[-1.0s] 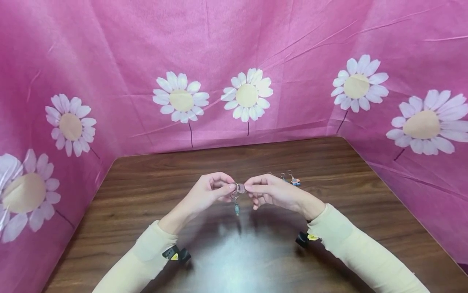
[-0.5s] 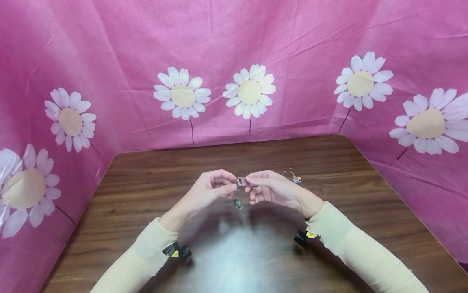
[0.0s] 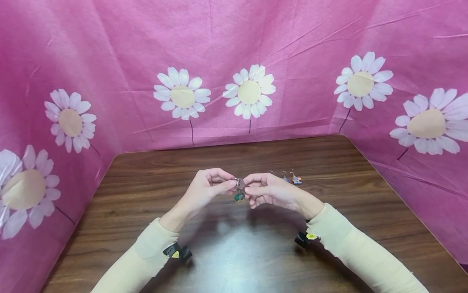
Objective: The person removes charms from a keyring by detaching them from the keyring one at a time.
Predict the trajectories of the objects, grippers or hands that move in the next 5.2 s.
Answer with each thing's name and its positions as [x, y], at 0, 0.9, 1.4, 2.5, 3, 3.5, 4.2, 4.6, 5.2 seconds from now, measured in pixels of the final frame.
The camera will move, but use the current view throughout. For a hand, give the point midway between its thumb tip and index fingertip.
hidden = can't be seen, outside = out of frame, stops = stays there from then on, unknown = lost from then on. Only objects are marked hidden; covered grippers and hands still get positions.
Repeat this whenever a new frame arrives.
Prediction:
teal-green charm with ring: [238, 197] [239, 196] [244, 198] [245, 196] [246, 200] [251, 200] [252, 204] [254, 204] [256, 201]
left hand: [240, 183] [243, 181] [245, 185] [243, 186] stops

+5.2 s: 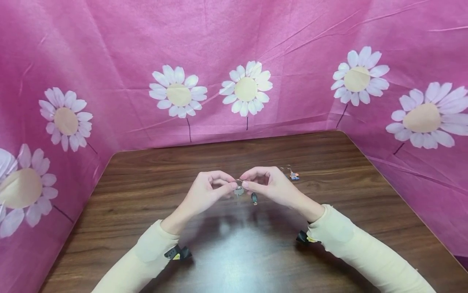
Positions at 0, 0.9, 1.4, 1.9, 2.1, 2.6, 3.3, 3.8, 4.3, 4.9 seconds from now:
teal-green charm with ring: [254, 198] [249, 200] [242, 207] [242, 206] [246, 208] [239, 205] [243, 205] [242, 206] [245, 207] [248, 201]
right hand: [246, 185] [246, 187] [245, 192] stops

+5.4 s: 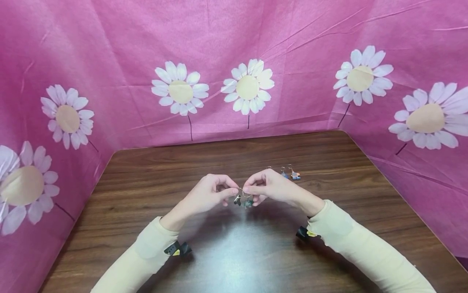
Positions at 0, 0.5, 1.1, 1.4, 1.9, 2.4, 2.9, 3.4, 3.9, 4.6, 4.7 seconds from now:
silver key on a keyring: [238, 198] [235, 195] [241, 188] [241, 186] [236, 193] [236, 195] [236, 192] [236, 191] [238, 193] [239, 202] [239, 202]
left hand: [243, 194] [243, 191] [244, 191] [242, 186] [242, 190] [242, 193] [243, 190] [242, 191] [242, 195] [242, 205] [242, 206]

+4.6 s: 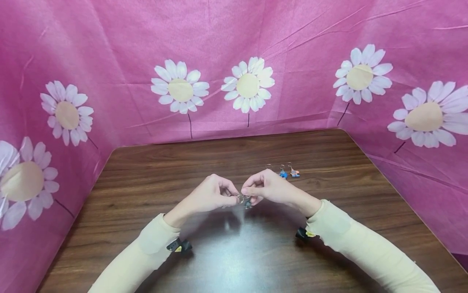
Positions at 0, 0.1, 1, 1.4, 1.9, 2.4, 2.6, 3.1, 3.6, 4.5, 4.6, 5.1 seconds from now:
silver key on a keyring: [239, 199] [239, 200] [239, 198] [239, 198] [239, 197] [239, 197] [238, 199] [238, 196] [238, 193] [202, 184] [199, 183] [199, 178]
teal-green charm with ring: [248, 203] [247, 204] [246, 204] [245, 205] [244, 203] [242, 203] [243, 203] [239, 206] [255, 196] [254, 178] [253, 178] [252, 174]
left hand: [242, 202] [242, 203] [243, 203] [241, 203] [239, 203] [239, 202] [240, 204] [242, 200] [242, 197] [208, 184] [206, 182] [203, 179]
right hand: [246, 195] [246, 195] [248, 194] [247, 194] [248, 193] [247, 193] [246, 194] [244, 193] [251, 180] [252, 166] stops

